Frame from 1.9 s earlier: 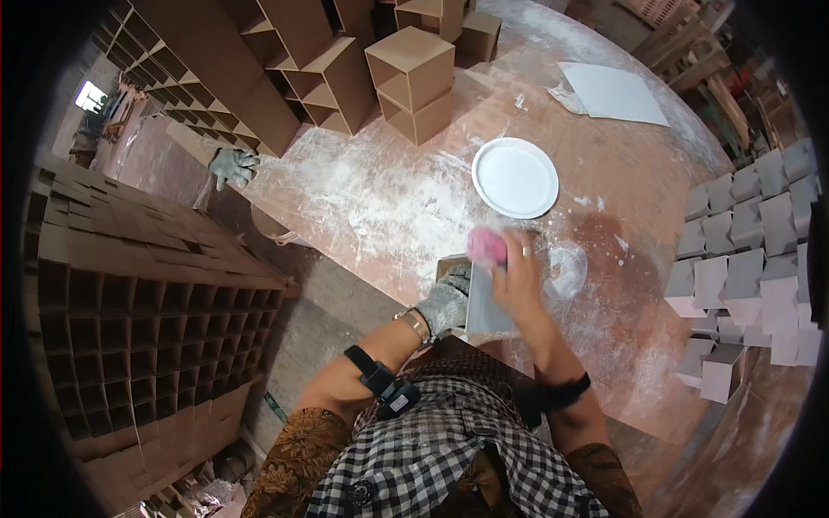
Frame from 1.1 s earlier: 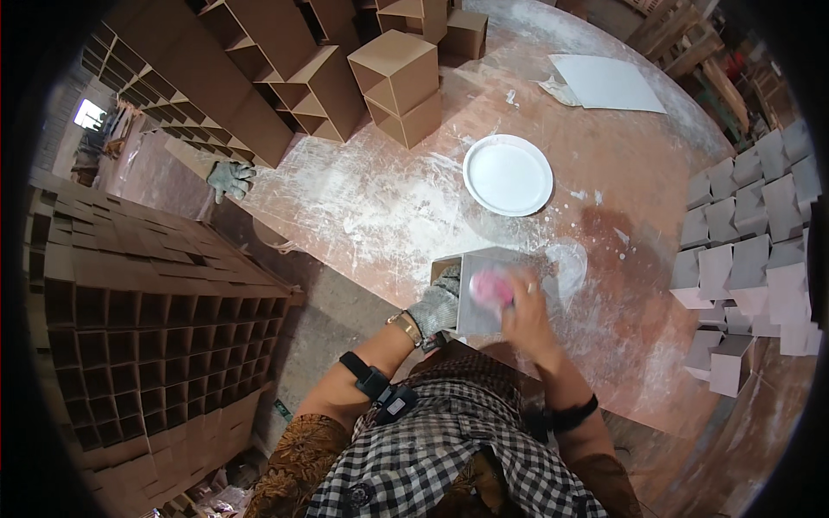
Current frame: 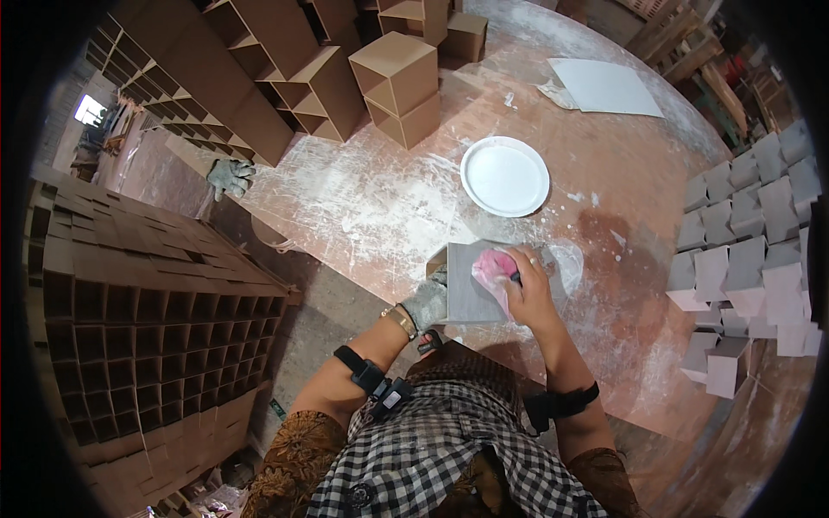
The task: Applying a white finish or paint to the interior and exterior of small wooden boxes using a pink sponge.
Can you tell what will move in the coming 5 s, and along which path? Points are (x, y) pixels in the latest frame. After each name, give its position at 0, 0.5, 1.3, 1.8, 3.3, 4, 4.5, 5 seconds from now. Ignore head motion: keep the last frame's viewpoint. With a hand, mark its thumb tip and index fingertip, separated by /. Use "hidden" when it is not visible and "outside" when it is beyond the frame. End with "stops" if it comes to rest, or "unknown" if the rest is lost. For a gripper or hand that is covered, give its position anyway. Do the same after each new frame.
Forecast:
pink sponge applicator: (495, 269) (515, 250) (455, 322) (543, 343) (537, 342) (475, 289) (573, 328) (533, 322)
white-painted wooden box: (469, 282) (478, 287) (478, 283) (476, 281) (441, 283) (453, 273) (460, 269) (438, 247)
left hand: (472, 309)/(475, 281) (477, 301)/(481, 281) (474, 308)/(477, 285) (467, 302)/(473, 277) (436, 298)/(445, 278) (487, 283)/(489, 274) (452, 278)/(457, 263) (440, 257)/(449, 247)
right hand: (505, 278)/(503, 250) (516, 264)/(522, 239) (470, 327)/(460, 304) (544, 346)/(548, 323) (549, 332)/(540, 319) (473, 301)/(492, 273) (595, 317)/(586, 302) (541, 312)/(540, 302)

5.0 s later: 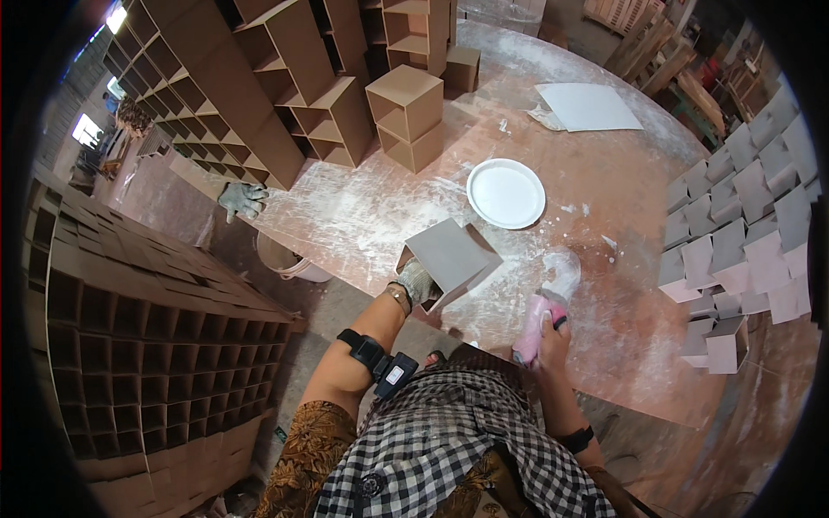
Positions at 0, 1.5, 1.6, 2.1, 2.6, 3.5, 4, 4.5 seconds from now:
pink sponge applicator: (540, 324) (546, 334) (538, 315) (455, 323) (553, 336) (532, 313) (540, 319) (462, 239)
white-painted wooden box: (446, 264) (426, 254) (431, 257) (430, 227) (392, 226) (368, 302) (394, 334) (354, 335)
left hand: (448, 273)/(455, 263) (444, 251)/(443, 224) (454, 250)/(453, 222) (474, 230)/(468, 195) (431, 238)/(421, 211) (380, 324)/(377, 308) (364, 332)/(362, 319) (368, 319)/(366, 309)
right hand: (546, 313)/(544, 305) (550, 323)/(551, 308) (540, 316)/(549, 293) (470, 329)/(471, 303) (560, 328)/(557, 315) (540, 295)/(534, 281) (545, 322)/(535, 298) (465, 224)/(461, 207)

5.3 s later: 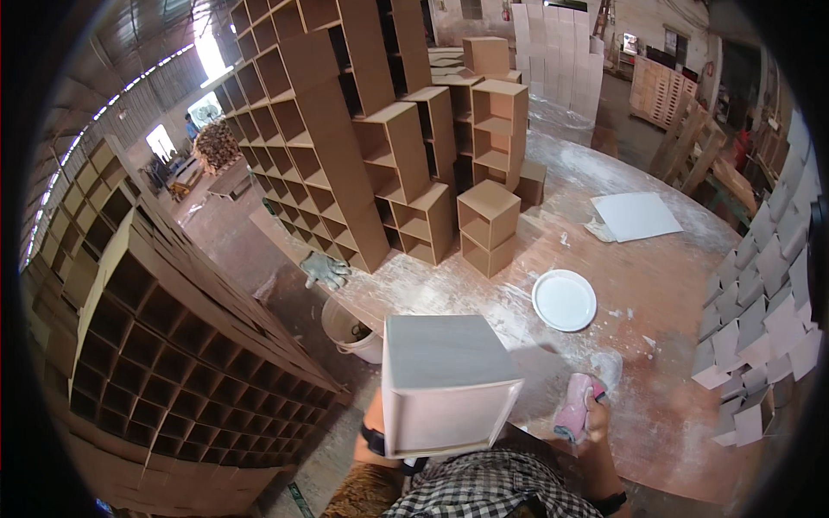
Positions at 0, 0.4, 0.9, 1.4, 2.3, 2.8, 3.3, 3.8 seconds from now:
pink sponge applicator: (578, 405) (575, 409) (579, 415) (577, 375) (559, 369) (566, 409) (581, 419) (575, 372)
white-painted wooden box: (447, 385) (494, 378) (522, 367) (516, 365) (525, 374) (524, 370) (537, 369) (545, 375)
left hand: (418, 395)/(421, 384) (490, 378)/(496, 363) (533, 379)/(529, 367) (512, 402)/(515, 385) (519, 412)/(525, 395) (517, 410)/(524, 390) (514, 402)/(512, 392) (521, 403)/(525, 391)
right hand: (588, 386)/(579, 382) (585, 393)/(579, 389) (588, 400)/(582, 395) (579, 364)/(577, 356) (561, 379)/(558, 360) (567, 415)/(564, 398) (582, 413)/(583, 400) (584, 384)/(581, 362)

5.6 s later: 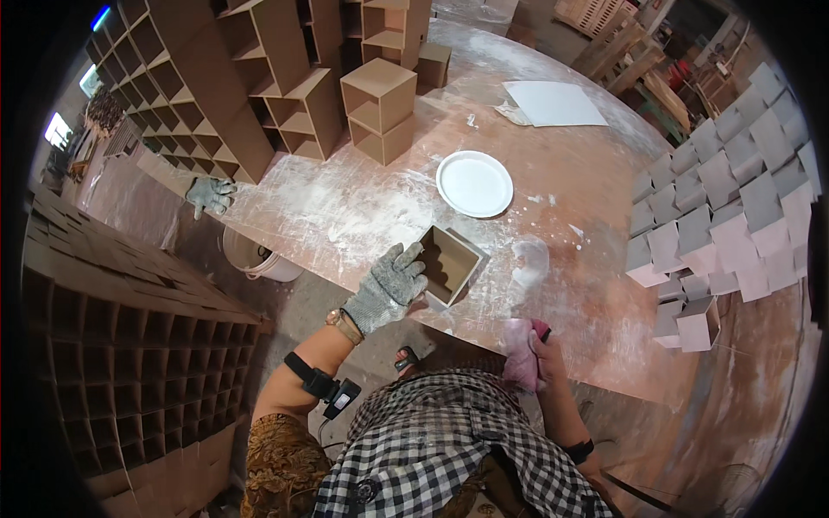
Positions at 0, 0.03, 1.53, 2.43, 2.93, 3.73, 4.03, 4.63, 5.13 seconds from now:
pink sponge applicator: (525, 351) (527, 351) (679, 368) (687, 373) (698, 337) (631, 429) (620, 436) (621, 425) (624, 412)
white-painted wooden box: (446, 265) (448, 265) (670, 335) (673, 336) (665, 349) (731, 328) (726, 316) stops
left hand: (426, 299)/(424, 279) (428, 298)/(425, 278) (671, 336)/(666, 336) (671, 347)/(663, 348) (662, 362)/(654, 360) (726, 340)/(727, 329) (723, 329)/(725, 319) (722, 332)/(724, 325) (671, 346)/(686, 341)
right hand: (529, 332)/(520, 323) (534, 331)/(524, 323) (680, 367)/(691, 367) (690, 370)/(695, 366) (701, 337)/(710, 335) (641, 428)/(642, 426) (630, 435)/(630, 434) (631, 423)/(630, 422) (637, 408)/(633, 402)

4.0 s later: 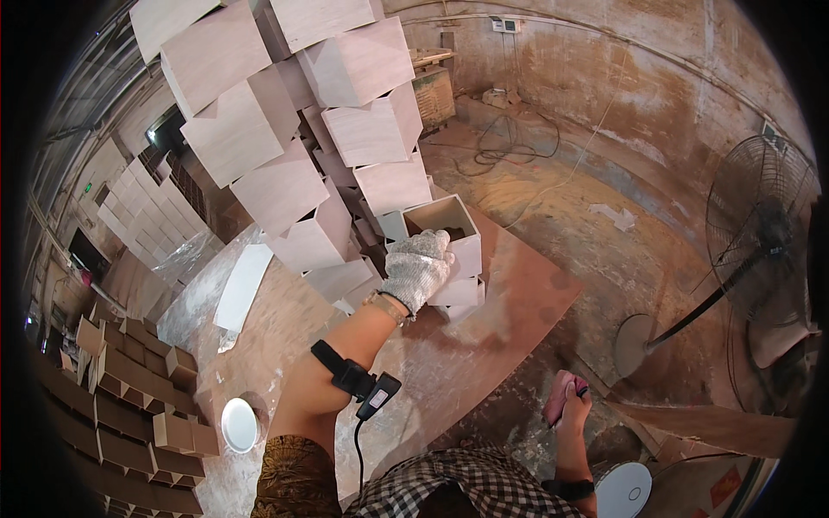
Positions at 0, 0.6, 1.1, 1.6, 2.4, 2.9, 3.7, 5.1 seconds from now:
pink sponge applicator: (561, 396) (547, 393) (528, 389) (454, 385) (349, 420) (319, 437) (258, 421) (270, 426)
brown wooden box: (174, 433) (174, 433) (174, 433) (174, 433) (174, 433) (174, 433) (241, 493) (262, 492)
left hand: (450, 256)/(442, 245) (458, 256)/(450, 248) (420, 361)/(423, 339) (354, 476)/(351, 472) (232, 480)/(225, 479) (189, 438)/(185, 441) (241, 503)/(250, 493) (259, 503)/(268, 491)
right hand: (570, 382)/(570, 378) (553, 379)/(554, 376) (533, 373)/(527, 369) (461, 366)/(446, 367) (347, 402)/(337, 406) (314, 420)/(307, 425) (259, 425)/(255, 415) (272, 431)/(267, 420)

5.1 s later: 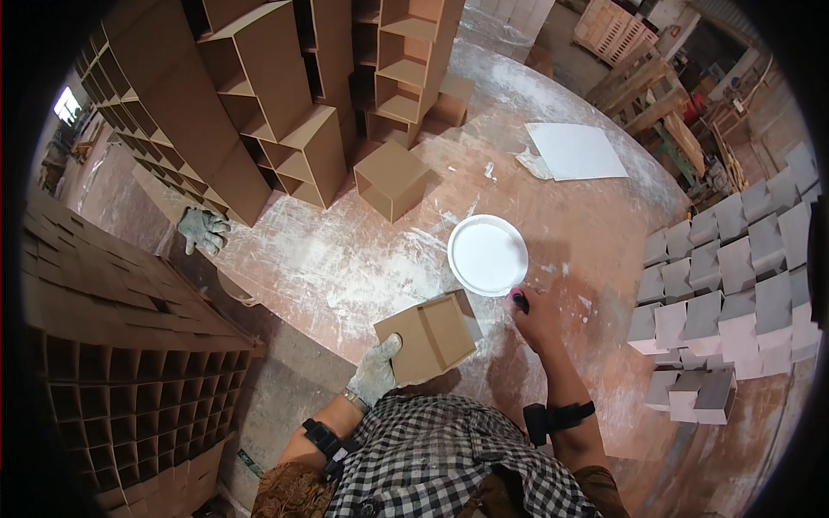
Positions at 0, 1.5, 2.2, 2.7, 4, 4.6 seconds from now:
pink sponge applicator: (518, 299) (466, 326) (466, 329) (471, 342) (454, 364) (483, 360)
left hand: (395, 337)/(414, 330) (406, 339)/(422, 331) (418, 339)/(426, 326) (411, 336)/(423, 327) (408, 324)/(422, 319) (406, 353)/(413, 343)
right hand: (517, 307)/(521, 291) (469, 328)/(474, 305) (460, 320)/(467, 306) (477, 349)/(473, 329) (467, 368)/(448, 351) (488, 369)/(479, 357)

